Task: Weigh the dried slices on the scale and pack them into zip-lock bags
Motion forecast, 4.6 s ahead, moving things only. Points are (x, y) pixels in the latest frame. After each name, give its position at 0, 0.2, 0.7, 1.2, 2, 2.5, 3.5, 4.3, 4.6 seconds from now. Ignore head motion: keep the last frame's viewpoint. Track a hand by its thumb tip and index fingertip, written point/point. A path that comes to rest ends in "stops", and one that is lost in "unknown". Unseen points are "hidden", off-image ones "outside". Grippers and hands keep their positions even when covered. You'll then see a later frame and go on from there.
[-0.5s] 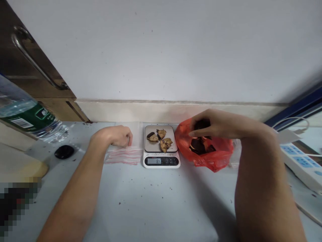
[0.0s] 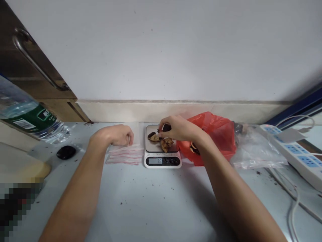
bunch of dried brown slices: (162, 141) (162, 141) (162, 141) (162, 141) (162, 141) (162, 141) (146, 123) (137, 132) (143, 130)
clear zip-lock bag: hidden hidden hidden (129, 133) (143, 122) (146, 121) (139, 132) (138, 130) (136, 133)
left hand: (120, 145)/(128, 148) (120, 145)/(128, 147) (121, 144)/(128, 147) (127, 126)/(128, 129) (144, 109)/(136, 107) (155, 133)/(153, 107) (155, 139)/(153, 126) (146, 141)/(146, 121) (150, 141)/(149, 125)
right hand: (159, 136)/(158, 134) (159, 137)/(157, 131) (160, 136)/(159, 132) (198, 136)/(198, 139) (149, 121)/(154, 130) (151, 112)/(156, 119) (150, 125)/(146, 124) (168, 135)/(164, 134) (149, 122)/(151, 117)

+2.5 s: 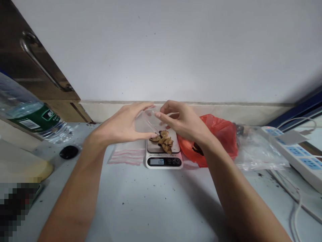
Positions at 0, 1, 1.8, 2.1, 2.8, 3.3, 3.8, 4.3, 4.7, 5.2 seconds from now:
bunch of dried brown slices: (164, 141) (150, 124) (140, 133) (145, 131) (137, 138) (162, 144) (161, 141) (155, 141) (151, 140) (142, 131)
clear zip-lock bag: (148, 122) (142, 132) (140, 131) (138, 133) (138, 133) (161, 131) (163, 132) (160, 130) (157, 128) (149, 122)
left hand: (157, 134)/(155, 108) (158, 140)/(155, 126) (149, 142)/(148, 121) (152, 141)/(151, 126) (152, 138)/(151, 120) (153, 118)/(153, 114) (159, 116)/(154, 127) (150, 112)/(147, 124) (147, 108)/(145, 120) (135, 106)/(137, 114)
right hand: (154, 113)/(159, 119) (153, 126)/(149, 124) (170, 135)/(166, 134) (152, 123)/(154, 118) (160, 120)/(150, 113) (165, 123)/(177, 121) (169, 123)/(171, 118) (174, 118)/(175, 122) (176, 118)/(175, 123) (166, 118)/(162, 115)

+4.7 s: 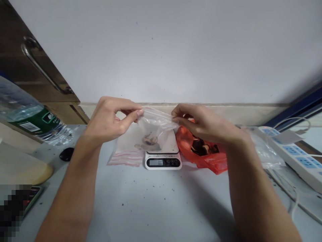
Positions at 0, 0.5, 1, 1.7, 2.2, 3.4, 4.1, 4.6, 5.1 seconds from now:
bunch of dried brown slices: (149, 141) (141, 132) (161, 136) hidden hidden (248, 125) stops
clear zip-lock bag: (154, 130) (146, 124) (165, 127) (255, 138) (258, 143) stops
bunch of dried brown slices: hidden hidden hidden hidden hidden (205, 145) (206, 141) (222, 133) (171, 134)
left hand: (145, 110)/(143, 122) (134, 108)/(136, 116) (156, 107)/(158, 112) (215, 147)/(210, 149) (213, 146)/(210, 145) (195, 137)/(195, 141) (188, 134)/(189, 136) (177, 128)/(177, 130) (144, 138)/(145, 131)
right hand: (174, 119)/(173, 124) (163, 120)/(160, 116) (172, 112)/(176, 118) (256, 142)/(235, 125) (235, 129)/(234, 113) (195, 150)/(189, 137) (199, 146)/(193, 144) (209, 139)/(204, 136) (168, 138)/(157, 135)

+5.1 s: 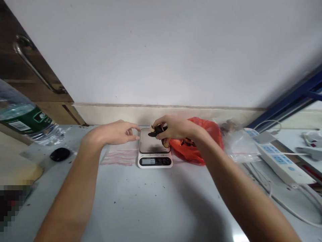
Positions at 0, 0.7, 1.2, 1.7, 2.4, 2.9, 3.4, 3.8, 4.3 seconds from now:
bunch of dried brown slices: (160, 133) (151, 137) (153, 138) (153, 138) (153, 138) (153, 138) (153, 138) (154, 137) (148, 133)
clear zip-lock bag: hidden hidden hidden hidden (122, 140) (140, 124) (131, 122) (132, 132) (138, 133)
left hand: (137, 138)/(139, 132) (137, 141)/(140, 133) (127, 147)/(131, 141) (121, 148)/(125, 149) (120, 140)/(120, 141) (147, 123)/(140, 105) (143, 129)/(137, 114) (141, 138)/(137, 128) (150, 141)/(147, 132)
right hand: (159, 138)/(150, 135) (156, 134)/(151, 135) (175, 132)/(170, 127) unknown

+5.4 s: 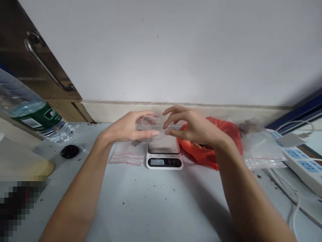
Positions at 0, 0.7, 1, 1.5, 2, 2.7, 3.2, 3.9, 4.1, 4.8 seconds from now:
bunch of dried brown slices: (140, 139) (165, 144) (163, 144) (166, 142) (164, 144) (156, 137) (202, 128) (255, 118) hidden hidden
clear zip-lock bag: (146, 130) (163, 133) (164, 131) (167, 134) (165, 134) (161, 128) (247, 111) (263, 138) (253, 131) (280, 142)
left hand: (160, 134)/(160, 118) (164, 117)/(159, 111) (157, 112)/(156, 113) (165, 117)/(162, 120) (160, 118)/(156, 123) (148, 113)/(146, 117) (208, 117)/(215, 121) (213, 154)/(211, 150) (212, 155)/(211, 149) (210, 151)/(205, 148)
right hand: (166, 131)/(161, 132) (160, 118)/(169, 116) (168, 119)/(187, 126) (168, 118)/(172, 123) (172, 119)/(174, 123) (184, 119)/(184, 122) unknown

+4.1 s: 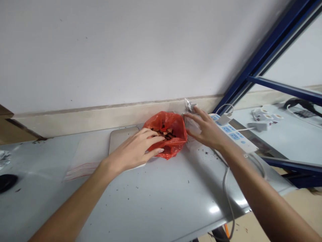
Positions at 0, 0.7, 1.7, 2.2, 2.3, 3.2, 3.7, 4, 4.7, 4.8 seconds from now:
clear zip-lock bag: (195, 120) (212, 125) (226, 126) stops
bunch of dried brown slices: hidden hidden (154, 134) (157, 135) (156, 135) (147, 129) (124, 140) (122, 142) (114, 145) (114, 145)
clear zip-lock bag: hidden hidden hidden hidden hidden hidden hidden hidden (86, 143) (95, 134)
left hand: (162, 148)/(165, 142) (158, 145)/(159, 143) (146, 160)/(150, 167) (146, 157)/(152, 166) unknown
right hand: (186, 127)/(183, 114) (204, 113)/(199, 113) (154, 140)/(153, 136) (156, 142)/(155, 134) (157, 138)/(154, 135) (146, 128)/(142, 128) (127, 136)/(122, 136) (123, 143)/(120, 143) (118, 119)/(114, 121) (105, 124)/(102, 127)

